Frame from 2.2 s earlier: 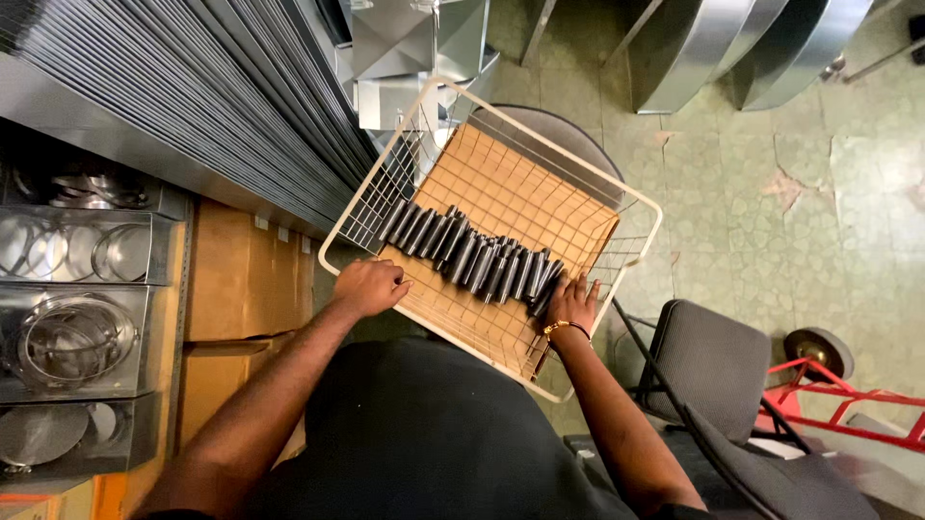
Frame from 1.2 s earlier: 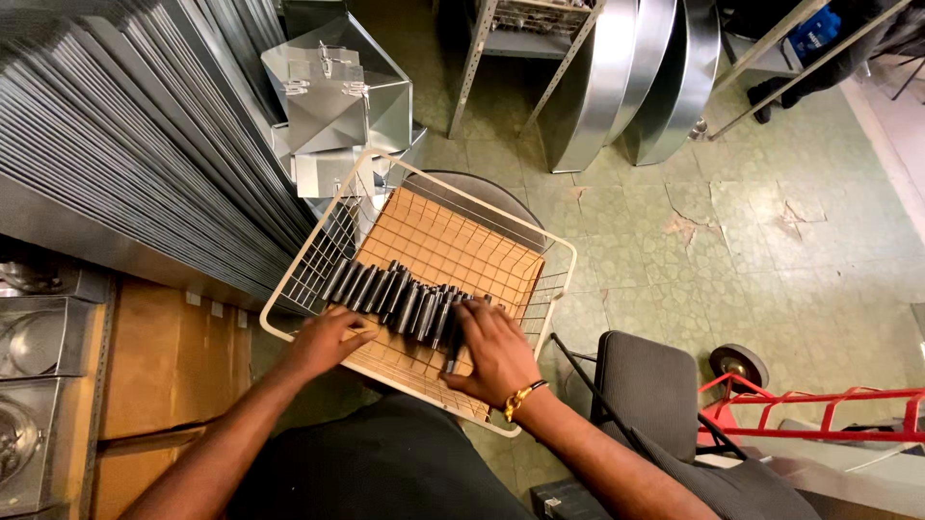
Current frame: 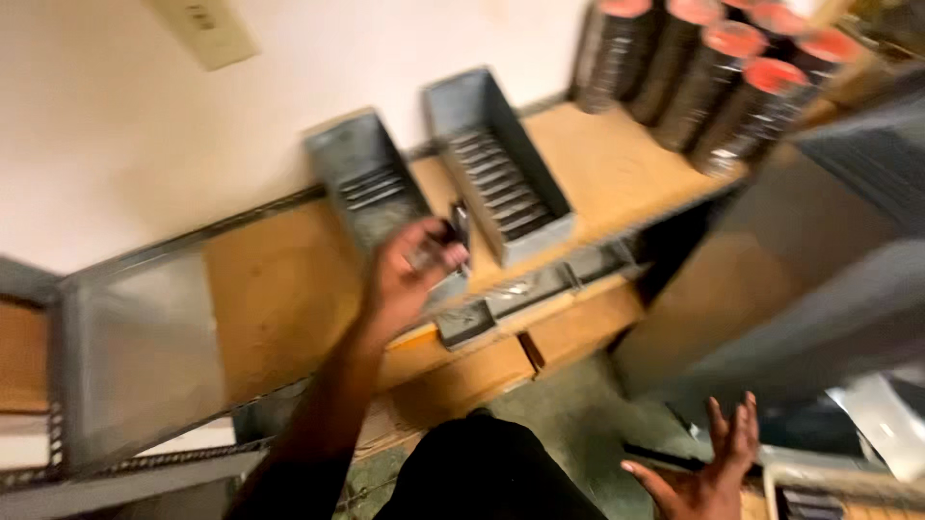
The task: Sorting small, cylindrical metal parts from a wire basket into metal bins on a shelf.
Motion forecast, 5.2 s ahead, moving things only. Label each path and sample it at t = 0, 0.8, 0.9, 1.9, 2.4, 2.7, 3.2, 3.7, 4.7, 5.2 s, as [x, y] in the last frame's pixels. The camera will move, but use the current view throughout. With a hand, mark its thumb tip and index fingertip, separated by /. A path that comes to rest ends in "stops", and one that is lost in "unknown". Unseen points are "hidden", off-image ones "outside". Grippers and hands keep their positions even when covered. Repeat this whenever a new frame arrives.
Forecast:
dark steel pipe nipple: [455, 234] [383, 192] [385, 193] [368, 201] stops
dark steel pipe nipple: hidden hidden hidden hidden outside outside outside outside outside [543, 329]
left hand: [457, 258]/[452, 230] [396, 195]/[403, 195] [401, 200]/[405, 193] [685, 398]/[664, 383] outside/[782, 516] outside outside outside outside [556, 367]/[563, 331]
right hand: [625, 470]/[738, 411] [574, 431]/[665, 368] [575, 434]/[665, 371] [707, 505]/[818, 483] outside outside outside outside outside [661, 455]/[757, 415]

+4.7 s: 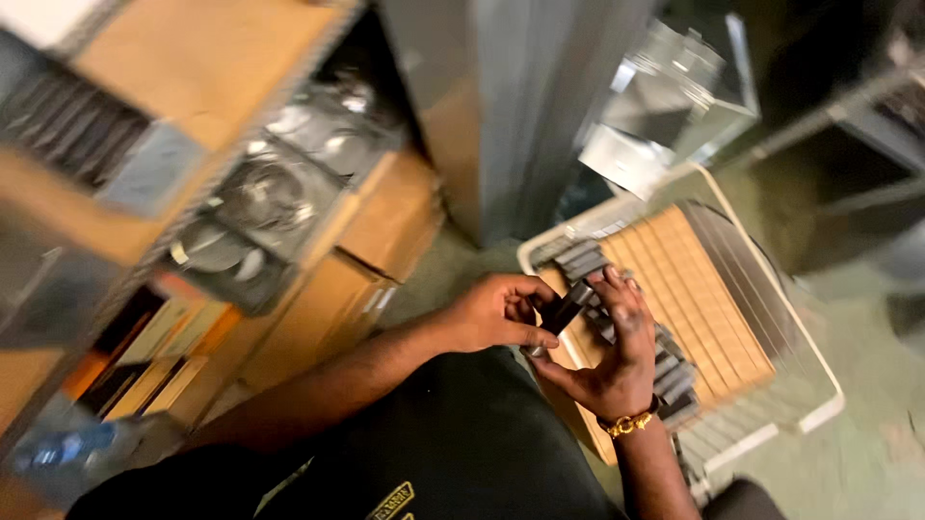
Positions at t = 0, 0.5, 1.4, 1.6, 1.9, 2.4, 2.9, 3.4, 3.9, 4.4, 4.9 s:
dark steel pipe nipple: [561, 313] [160, 269] outside [16, 214] outside outside stops
dark steel pipe nipple: hidden hidden hidden hidden hidden hidden [675, 415] [675, 415] [676, 411] [700, 423] [638, 352]
left hand: [552, 344]/[565, 308] [200, 299]/[183, 261] outside outside/[6, 206] outside [275, 240]/[227, 231] [546, 332]/[554, 315] [583, 323]/[575, 307] [581, 319]/[571, 308] [584, 316]/[572, 307] [635, 330]/[640, 318]
right hand: [527, 350]/[624, 304] [373, 310]/[383, 234] [175, 305]/[112, 224] [184, 304]/[125, 223] [217, 293]/[183, 211] [388, 308]/[424, 243] [580, 384]/[637, 362] [647, 436]/[687, 421] [689, 418]/[705, 396] [674, 427]/[753, 413] [610, 378]/[747, 348]

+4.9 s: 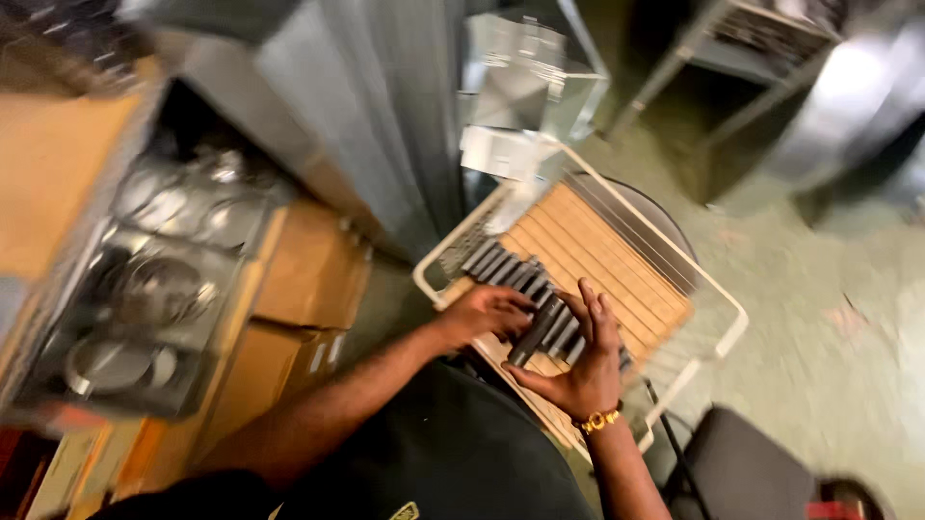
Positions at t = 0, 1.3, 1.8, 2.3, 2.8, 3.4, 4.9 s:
dark steel pipe nipple: [535, 331] outside outside [21, 300] [22, 302] hidden hidden
left hand: [524, 311]/[531, 297] outside outside outside outside [56, 249]/[73, 244] [494, 331]/[487, 320]
right hand: [509, 366]/[602, 299] [340, 218]/[348, 243] [162, 234]/[185, 248] [185, 240]/[195, 245] [207, 250]/[218, 258] [359, 292]/[359, 284] [603, 351]/[583, 370]

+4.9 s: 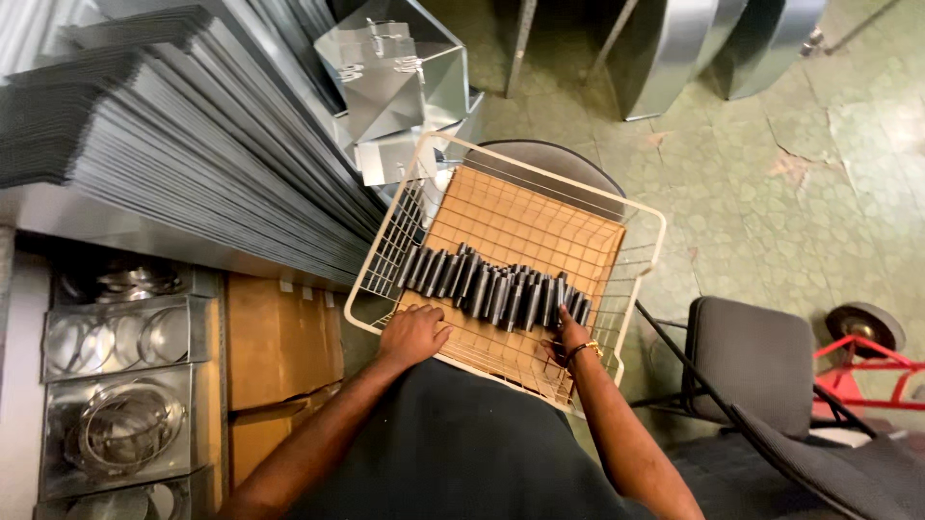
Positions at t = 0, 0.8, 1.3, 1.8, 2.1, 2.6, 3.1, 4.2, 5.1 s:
dark steel pipe nipple: [561, 295] [561, 298] [506, 309] [196, 455] outside outside outside hidden hidden
left hand: [450, 330]/[441, 322] [452, 329]/[441, 322] [442, 323]/[444, 302] [186, 491]/[175, 464] outside outside outside [283, 486]/[288, 470] [486, 341]/[505, 285]
right hand: [562, 302]/[554, 327] [549, 302]/[556, 318] [515, 317]/[509, 339] [244, 466]/[254, 449] outside/[145, 519] [148, 519]/outside outside/[183, 518] [466, 463]/[459, 440] [554, 381]/[551, 368]

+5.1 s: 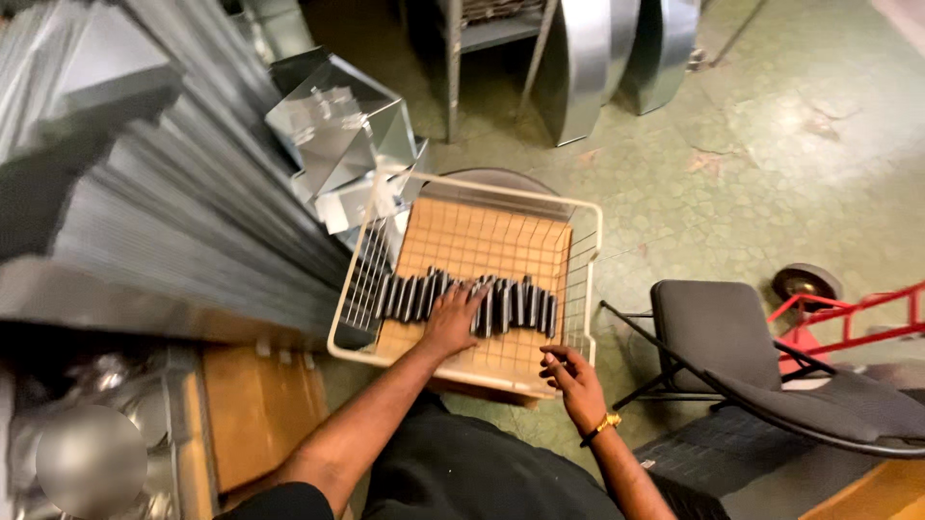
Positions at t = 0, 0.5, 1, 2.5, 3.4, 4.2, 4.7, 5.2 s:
dark steel pipe nipple: [478, 308] [511, 310] [542, 332] outside outside hidden hidden hidden
left hand: [478, 341]/[485, 285] [508, 346]/[520, 274] [535, 369]/[539, 302] outside outside [385, 413]/[395, 413] [436, 341]/[426, 339] [431, 348]/[418, 335]
right hand: [546, 356]/[541, 348] [537, 333]/[528, 326] [536, 355]/[533, 338] [280, 433]/[262, 404] [232, 439]/[221, 414] [497, 406]/[494, 384] [535, 376]/[536, 365] [554, 310]/[547, 285]

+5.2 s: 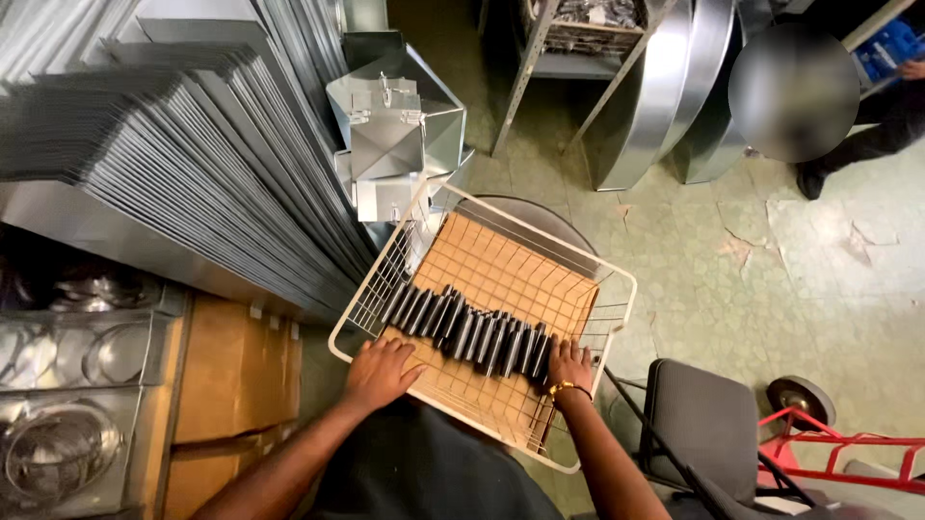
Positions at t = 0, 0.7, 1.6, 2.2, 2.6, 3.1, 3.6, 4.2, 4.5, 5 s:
dark steel pipe nipple: [548, 361] [551, 360] outside outside outside outside outside outside hidden hidden
left hand: [425, 364]/[415, 346] [425, 358]/[414, 341] [362, 516]/[361, 483] outside outside outside outside outside outside [394, 477]/[365, 483]
right hand: [557, 360]/[556, 332] [560, 360]/[558, 331] outside outside outside outside outside outside outside [522, 494]/outside

